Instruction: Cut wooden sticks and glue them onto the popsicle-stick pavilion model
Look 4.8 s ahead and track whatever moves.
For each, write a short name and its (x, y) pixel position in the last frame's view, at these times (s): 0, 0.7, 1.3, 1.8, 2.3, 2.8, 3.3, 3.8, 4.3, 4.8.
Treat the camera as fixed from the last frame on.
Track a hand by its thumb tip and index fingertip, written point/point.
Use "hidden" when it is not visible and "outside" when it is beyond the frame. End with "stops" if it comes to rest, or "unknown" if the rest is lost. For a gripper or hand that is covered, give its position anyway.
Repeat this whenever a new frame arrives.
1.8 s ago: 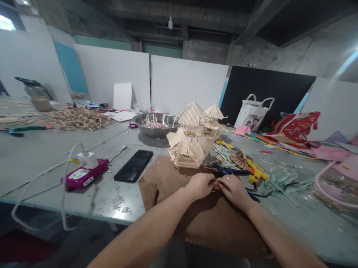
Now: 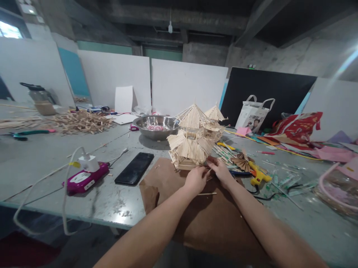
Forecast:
yellow hot glue gun: (259, 175) (259, 175) (259, 175) (259, 175) (259, 175) (259, 175) (252, 164) (255, 169) (260, 158) (251, 151)
short wooden stick: (209, 171) (208, 170) (207, 169) (198, 165) (203, 163) (209, 168) (209, 165) (206, 161) stops
left hand: (209, 173)/(208, 176) (208, 172)/(206, 175) (206, 171)/(205, 173) (200, 167)/(197, 168) (203, 165)/(201, 168) (214, 170)/(212, 176) (210, 169)/(209, 174) (208, 165)/(208, 169) stops
right hand: (207, 162)/(207, 158) (213, 149)/(212, 152) (208, 147)/(208, 148) (209, 151)/(209, 153) (214, 163)/(213, 160) (212, 168)/(211, 169) (246, 163)/(250, 165) (250, 171)/(253, 168) (254, 160)/(255, 159) (243, 162)/(243, 161)

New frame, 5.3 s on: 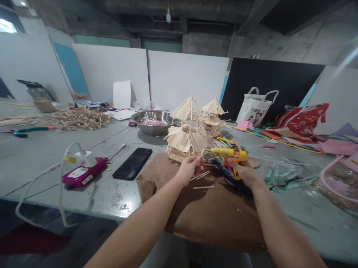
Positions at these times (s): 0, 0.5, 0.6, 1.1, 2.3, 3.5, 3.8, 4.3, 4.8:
short wooden stick: (202, 154) (202, 154) (202, 154) (203, 154) (202, 154) (195, 146) (188, 126) stops
left hand: (203, 156)/(205, 162) (203, 156)/(205, 162) (203, 156)/(205, 162) (204, 157)/(205, 162) (204, 157)/(205, 162) (197, 148)/(198, 154) (190, 129)/(190, 136) (190, 122)/(188, 128) (192, 121)/(187, 126)

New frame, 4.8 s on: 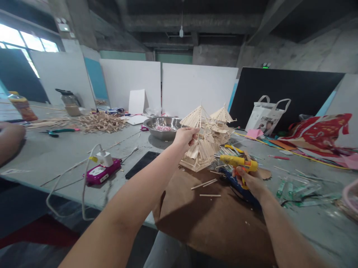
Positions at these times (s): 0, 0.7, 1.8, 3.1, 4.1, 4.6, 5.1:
yellow hot glue gun: (240, 163) (239, 163) (238, 164) (238, 163) (241, 163) (256, 157) (264, 166)
left hand: (201, 128)/(196, 132) (199, 128)/(196, 131) (199, 126)/(196, 130) (193, 129)/(195, 133) (191, 130)/(192, 134) (209, 179)/(209, 179) (201, 183)/(200, 183)
right hand: (236, 168)/(235, 173) (234, 169)/(233, 176) (233, 169)/(232, 176) (234, 168)/(233, 175) (235, 167)/(234, 174) (250, 156)/(248, 162) (260, 162)/(260, 164)

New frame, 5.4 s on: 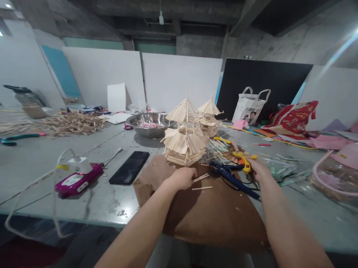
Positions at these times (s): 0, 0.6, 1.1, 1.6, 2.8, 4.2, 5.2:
thin wooden stick: (200, 177) (197, 161) (200, 154) (207, 161) (181, 128) stops
left hand: (190, 181)/(196, 179) (202, 163)/(197, 161) (198, 156)/(195, 154) (201, 164)/(203, 165) (182, 128)/(184, 131) (181, 127)/(185, 125) (182, 127)/(184, 126)
right hand: (243, 157)/(244, 159) (232, 153)/(233, 155) (213, 162)/(213, 163) (217, 161)/(217, 161) (213, 165)/(212, 163) stops

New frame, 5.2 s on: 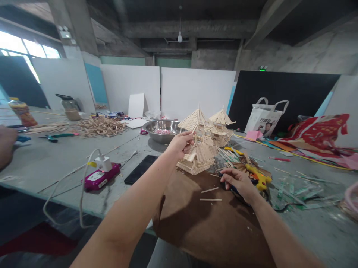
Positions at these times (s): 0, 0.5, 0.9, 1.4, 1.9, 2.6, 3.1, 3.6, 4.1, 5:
blue-handled cutter: (235, 188) (235, 188) (235, 188) (235, 188) (235, 181) (255, 161) (240, 166) (242, 164) (225, 169) (222, 171)
thin wooden stick: (195, 133) (194, 133) (194, 132) (215, 154) (216, 165) (212, 161) (211, 160) (211, 160) (212, 160) (217, 165)
left hand: (194, 134)/(197, 133) (194, 134)/(196, 133) (194, 134)/(196, 134) (213, 162)/(215, 159) (212, 170)/(215, 166) (207, 167)/(210, 163) (209, 169)/(211, 165) (206, 167)/(209, 163) (207, 167)/(210, 162) (210, 171)/(214, 168)
right hand: (224, 175)/(222, 174) (224, 175)/(221, 174) (224, 175)/(221, 174) (252, 164)/(253, 167) (234, 188)/(238, 185) (248, 171)/(249, 167) (233, 177)/(224, 173) (235, 171)/(232, 168) (226, 180)/(226, 171) (226, 184)/(223, 175)

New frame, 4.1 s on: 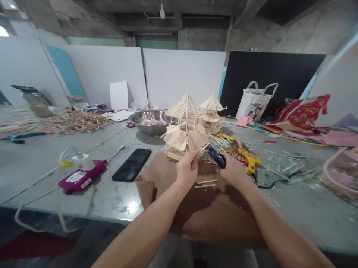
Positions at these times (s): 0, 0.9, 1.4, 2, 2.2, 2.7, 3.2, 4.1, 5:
left hand: (199, 157)/(201, 151) (202, 160)/(205, 157) (203, 160)/(205, 157) (203, 160)/(206, 157) (203, 160)/(206, 157) (202, 161)/(205, 158) (204, 160)/(205, 166) (206, 159)/(210, 162) (203, 161)/(206, 165)
right hand: (218, 167)/(218, 158) (218, 170)/(214, 162) (218, 170)/(216, 165) (218, 170)/(216, 164) (218, 170)/(216, 164) (219, 172)/(217, 168) (218, 171)/(215, 165) (218, 171)/(216, 165) (217, 173)/(215, 168)

